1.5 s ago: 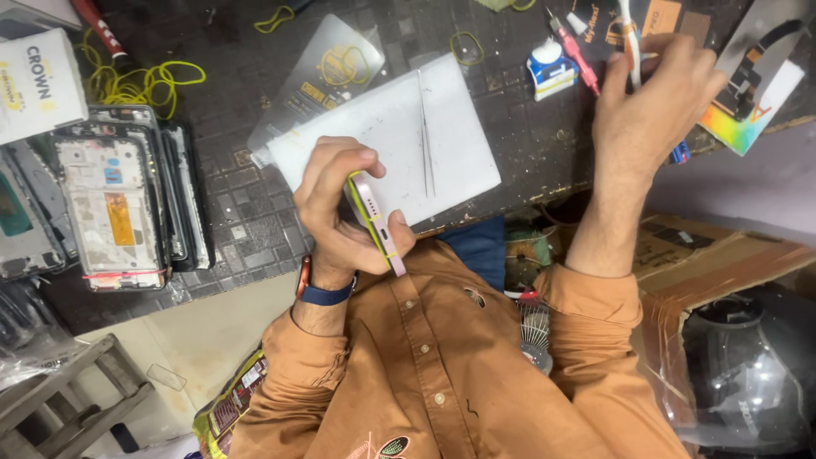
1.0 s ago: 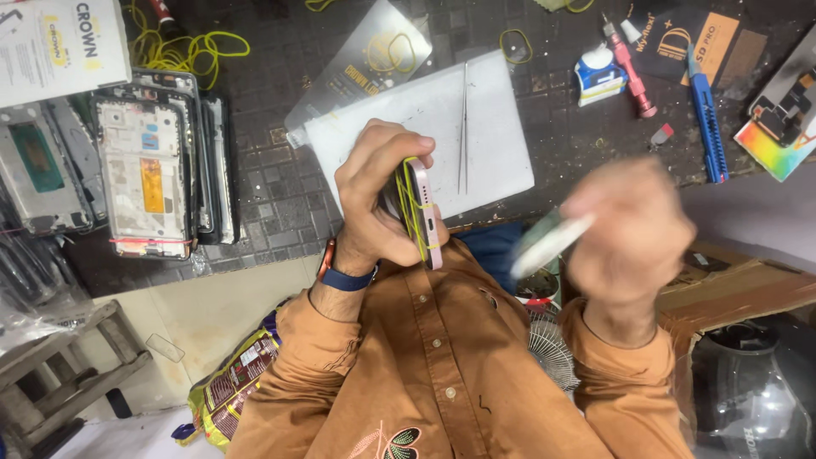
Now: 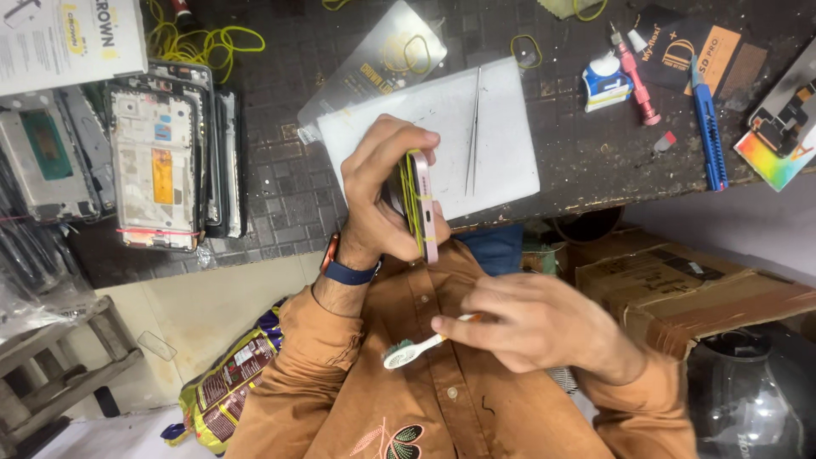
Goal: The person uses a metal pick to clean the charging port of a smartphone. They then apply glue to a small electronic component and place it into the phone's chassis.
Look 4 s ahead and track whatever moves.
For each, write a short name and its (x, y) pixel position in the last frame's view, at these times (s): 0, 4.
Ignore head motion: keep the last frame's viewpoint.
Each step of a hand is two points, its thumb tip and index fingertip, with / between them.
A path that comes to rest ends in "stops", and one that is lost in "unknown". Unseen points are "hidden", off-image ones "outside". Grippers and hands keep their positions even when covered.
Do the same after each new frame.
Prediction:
orange and white toothbrush: (449, 330) (665, 94)
right hand: (469, 318)/(444, 306) (603, 134)/(655, 89)

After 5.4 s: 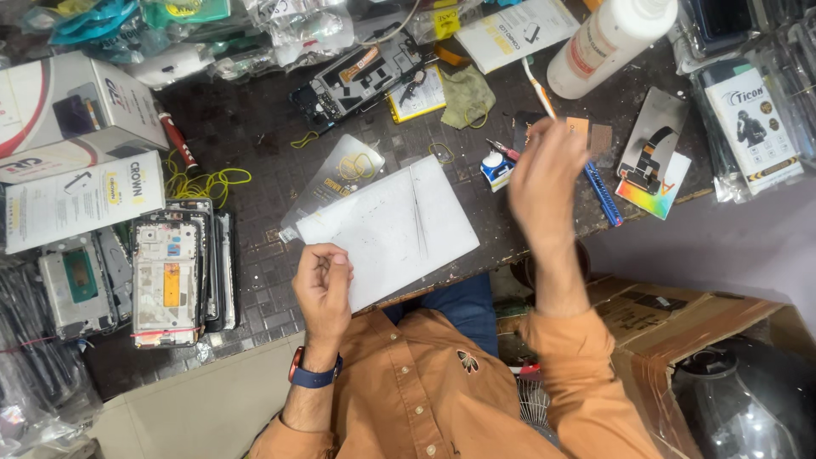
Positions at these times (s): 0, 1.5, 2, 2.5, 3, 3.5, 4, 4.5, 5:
blue and white glue tube: (496, 170) (486, 169) (429, 213) (435, 229) (437, 235) (437, 236) (431, 232) (432, 230) (445, 233)
clear printed plastic film: (338, 179) (338, 179) (338, 179) (338, 179) (349, 177) (241, 167) hidden hidden hidden
left hand: (341, 255)/(342, 256) (346, 258)/(346, 257) (336, 259)/(338, 258) (328, 227)/(292, 205) (336, 210)/(333, 212) (202, 179)/(196, 183) (138, 298)/(107, 291) (329, 295)/(289, 276) (415, 268)/(395, 231)
right hand: (524, 145)/(523, 134) (472, 178)/(496, 153) (415, 219)/(438, 196) (417, 236)/(440, 214) (415, 239)/(440, 217) (414, 238)/(440, 217) (414, 241)/(437, 218) (415, 239)/(438, 218) (422, 243)/(449, 219)

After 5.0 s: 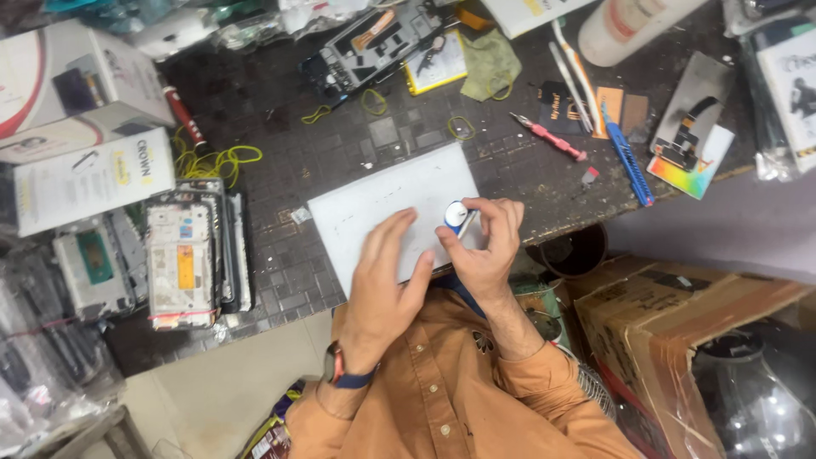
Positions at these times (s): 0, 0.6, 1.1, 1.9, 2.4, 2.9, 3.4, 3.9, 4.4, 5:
blue and white glue tube: (459, 219) (398, 212) (410, 205) stops
left hand: (427, 257)/(407, 217) (409, 207)/(413, 204) (422, 212)/(424, 184) stops
right hand: (434, 228)/(463, 204) (493, 219)/(489, 210) (454, 202)/(467, 192) (451, 202)/(457, 194) (451, 202)/(458, 196) (449, 203)/(457, 196) (449, 205)/(455, 200) (452, 206)/(462, 199) (452, 207)/(463, 201) (448, 207)/(454, 202)

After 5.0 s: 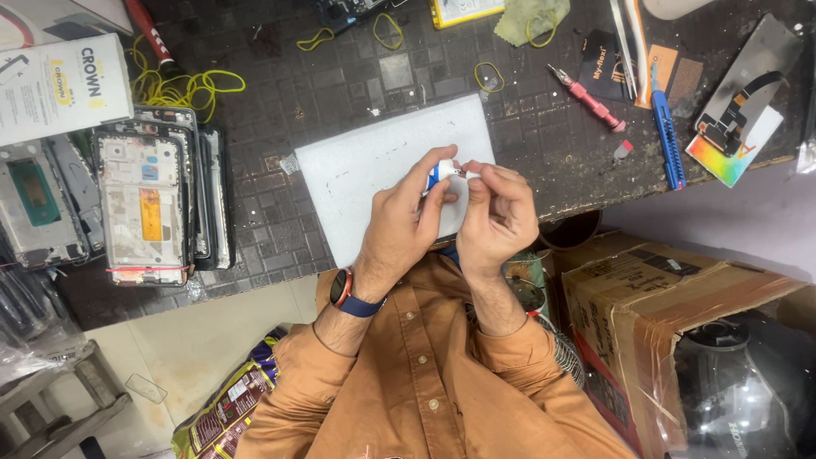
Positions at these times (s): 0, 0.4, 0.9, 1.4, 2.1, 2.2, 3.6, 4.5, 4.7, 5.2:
blue and white glue tube: (439, 173) (438, 177) (437, 182) (573, 140) (679, 76) stops
small white glue cap: (472, 176) (461, 172) (538, 153) (621, 132) (692, 42) stops
phone chassis with orange label: outside outside outside outside outside outside (410, 148) (424, 186) (418, 185) (418, 180)
small black circuit board: hidden hidden hidden hidden hidden hidden (355, 176) (373, 206) stops
left hand: (448, 185)/(452, 147) (444, 189)/(450, 151) (447, 195)/(421, 143) (459, 205)/(428, 154) (459, 205)/(445, 167) (458, 206)/(443, 168) (335, 222)/(315, 217) (356, 216)/(321, 175) (371, 220)/(343, 172) (365, 233)/(352, 173)
right hand: (475, 177)/(484, 172) (462, 177)/(472, 170) (450, 180)/(460, 167) (597, 124)/(615, 112) (486, 37)/outside (451, 25)/outside (421, 200)/(416, 185) (427, 214)/(431, 200) (432, 201)/(434, 186) (476, 178)/(477, 176)

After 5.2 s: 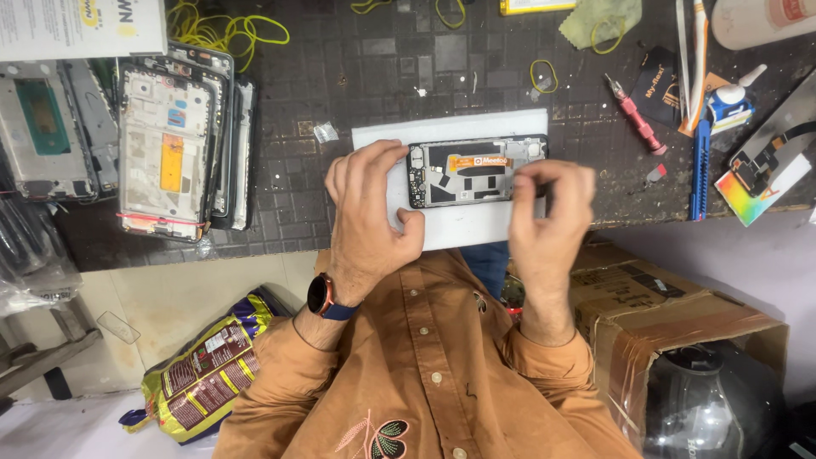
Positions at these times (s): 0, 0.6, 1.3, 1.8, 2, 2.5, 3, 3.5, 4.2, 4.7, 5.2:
small black circuit board: (417, 186) (417, 186) (417, 186) (417, 186) (417, 186) (415, 185) (417, 184) (420, 186) (423, 202) (416, 210) (438, 200)
left hand: (400, 212)/(400, 149) (398, 214)/(402, 151) (397, 209)/(401, 151) (395, 210)/(400, 155) (398, 213)/(404, 155) (388, 208)/(398, 160) (386, 210)/(397, 158) (390, 207)/(399, 154) (422, 211)/(405, 176) (423, 218)/(411, 202) (430, 214)/(436, 206)
right hand: (523, 175)/(525, 174) (568, 141)/(572, 132) (442, 176)/(447, 164) (502, 58)/(507, 56) (504, 39)/(513, 37) (417, 215)/(422, 169) (420, 204)/(427, 168) (417, 203)/(426, 170) (425, 203)/(448, 189) (556, 159)/(570, 144) (572, 143)/(580, 145)

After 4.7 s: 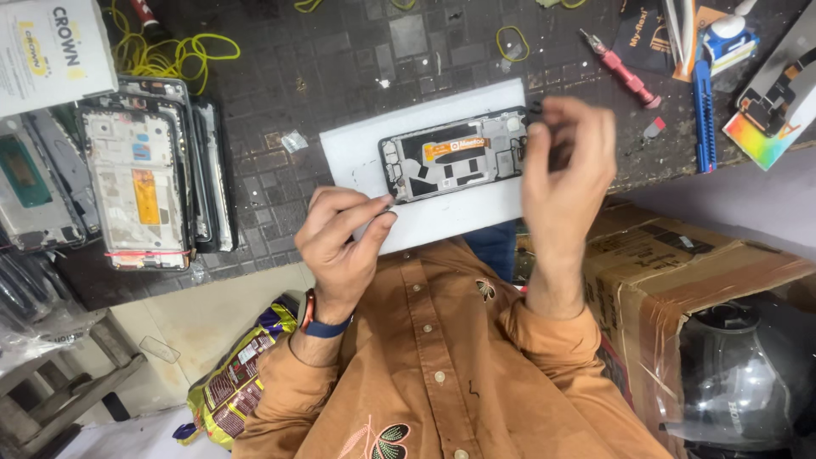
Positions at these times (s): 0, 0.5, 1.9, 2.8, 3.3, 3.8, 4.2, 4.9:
small black circuit board: (386, 207) (410, 193) (429, 207) (455, 211) (447, 210) (458, 205) (462, 209) (451, 212)
tiny black phone component: (534, 108) hidden (463, 221) (470, 223) stops
left hand: (397, 213)/(382, 199) (404, 208)/(412, 198) (430, 211)/(428, 195) (445, 219)/(446, 206) (444, 221)/(444, 210) (450, 220)/(452, 199) (452, 224)/(462, 196) (449, 222)/(453, 202)
right hand: (530, 131)/(541, 112) (549, 110)/(557, 110) (468, 225)/(479, 215) (471, 223)/(489, 208) (471, 218)/(481, 209) (476, 215)/(489, 206) (474, 212)/(483, 213) (478, 213)/(482, 210)

